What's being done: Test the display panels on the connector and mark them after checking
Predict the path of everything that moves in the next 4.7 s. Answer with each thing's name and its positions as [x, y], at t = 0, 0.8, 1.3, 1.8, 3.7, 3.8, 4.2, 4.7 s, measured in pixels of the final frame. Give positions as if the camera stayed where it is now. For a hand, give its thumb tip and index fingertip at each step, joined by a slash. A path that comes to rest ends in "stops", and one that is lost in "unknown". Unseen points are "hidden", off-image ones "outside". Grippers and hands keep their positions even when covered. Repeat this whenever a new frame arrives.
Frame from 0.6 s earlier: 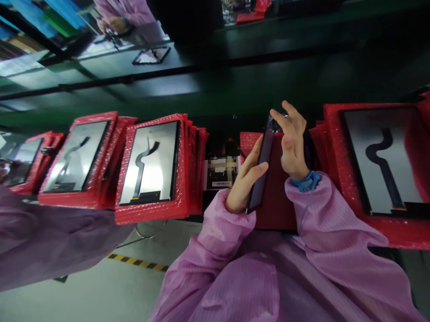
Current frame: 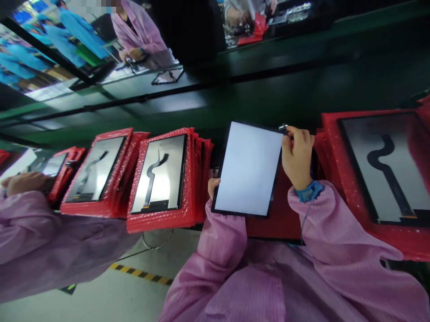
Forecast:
display panel with flex cable: [248, 170] [244, 168] [241, 166] [245, 165] [260, 169] [265, 169] stops
right hand: [286, 139]/[283, 132] [265, 200]/[259, 209] [240, 143]/[245, 155] [261, 137]/[260, 121] [247, 120]/[251, 111] [249, 124]/[255, 115] [253, 130]/[254, 117] [258, 127]/[258, 117]

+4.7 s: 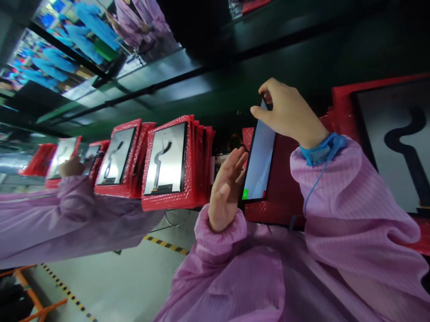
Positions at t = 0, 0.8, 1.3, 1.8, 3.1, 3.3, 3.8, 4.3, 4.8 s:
display panel with flex cable: [260, 152] [264, 164] [270, 161] [288, 164] [271, 172] [271, 173] [273, 175] [275, 172] [245, 178]
red bubble wrap sleeve: [281, 183] [281, 183] [281, 183] [281, 183] [281, 183] [281, 183] [281, 183] [274, 176] [240, 180]
orange test connector ribbon: hidden [234, 142] [234, 142] [234, 142] [247, 154] [246, 155] [228, 136] stops
left hand: [225, 183]/[237, 153] [240, 180]/[242, 170] [243, 184]/[242, 169] [248, 189]/[247, 170] [245, 153]/[247, 159] [244, 152]/[246, 158] [245, 168]/[239, 152] [271, 204]/[256, 179] [222, 194]/[225, 189]
right hand: [253, 108]/[255, 97] [271, 110]/[271, 95] [274, 108]/[280, 85] [301, 133]/[307, 108] [249, 160]/[250, 165] [247, 159]/[249, 166] [290, 130]/[286, 129] [303, 116]/[300, 119] [302, 114]/[298, 112]

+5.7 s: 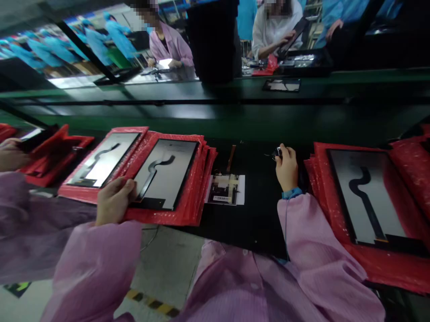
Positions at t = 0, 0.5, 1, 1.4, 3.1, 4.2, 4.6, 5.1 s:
display panel with flex cable: [371, 199] [371, 199] [371, 199] [379, 208] [273, 197] stops
red bubble wrap sleeve: [370, 208] [370, 208] [370, 208] [381, 219] [272, 203] stops
blue pen: [302, 187] [302, 187] [302, 187] [302, 187] [389, 278] outside outside outside
blue pen cap: hidden hidden hidden hidden [248, 239] [250, 206] stops
left hand: [138, 172]/[134, 184] [178, 219]/[170, 198] [210, 224]/[198, 211] [302, 225]/[310, 224] [251, 232]/[240, 251] [247, 206]/[251, 207] stops
right hand: [278, 157]/[279, 144] [274, 159]/[283, 145] [320, 224]/[331, 210] [340, 249]/[334, 245] [339, 268]/[320, 249] unknown

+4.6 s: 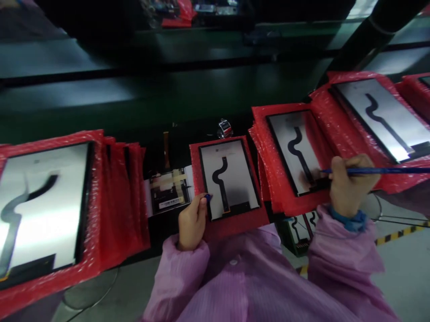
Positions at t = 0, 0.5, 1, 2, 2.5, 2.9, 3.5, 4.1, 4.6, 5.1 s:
blue pen: [376, 171] [363, 171] [318, 216] [253, 163] stops
blue pen cap: [208, 197] [208, 197] [215, 212] [238, 191] hidden hidden hidden hidden hidden hidden
orange test connector ribbon: [167, 149] [167, 149] [167, 149] [167, 149] [158, 143] [151, 148] [149, 144] [183, 160] [199, 172] [199, 170]
left hand: [203, 199]/[208, 197] [204, 199]/[208, 197] [211, 211]/[219, 211] [184, 171]/[185, 165] [169, 157]/[145, 133] [152, 143]/[126, 131] [157, 144]/[143, 131] [182, 158]/[187, 163] [191, 170]/[196, 174] [192, 173]/[195, 179]
right hand: [335, 160]/[341, 173] [324, 166]/[333, 178] [289, 204]/[279, 212] [229, 173]/[224, 169] [215, 182]/[218, 155] [215, 183]/[212, 159] [204, 170]/[206, 148] [199, 185]/[208, 186] [199, 179]/[207, 183] [199, 176]/[205, 181]

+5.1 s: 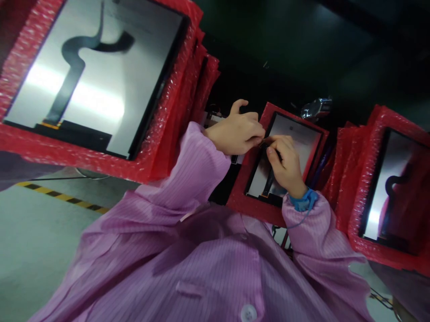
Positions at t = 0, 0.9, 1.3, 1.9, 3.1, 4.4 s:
display panel with flex cable: [284, 160] [284, 160] [284, 160] [284, 160] [288, 167] [269, 119]
orange test connector ribbon: [263, 140] [263, 140] [263, 141] [248, 128] [248, 128] hidden
left hand: [260, 138]/[256, 146] [267, 147]/[256, 149] [266, 149]/[258, 150] [230, 153]/[235, 149] [259, 191]/[260, 173] [224, 110]/[253, 120]
right hand: [269, 148]/[268, 156] [266, 150]/[268, 158] [264, 153]/[266, 159] [286, 150]/[272, 141] [317, 202]/[322, 184] [279, 182]/[300, 147]

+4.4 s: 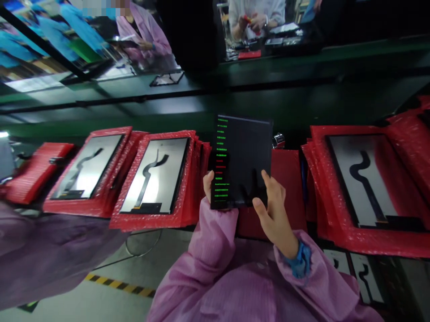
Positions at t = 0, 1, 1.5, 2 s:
left hand: [211, 170]/[231, 167] [219, 176]/[227, 174] unknown
right hand: [255, 198]/[262, 172] [238, 174]/[252, 139] unknown

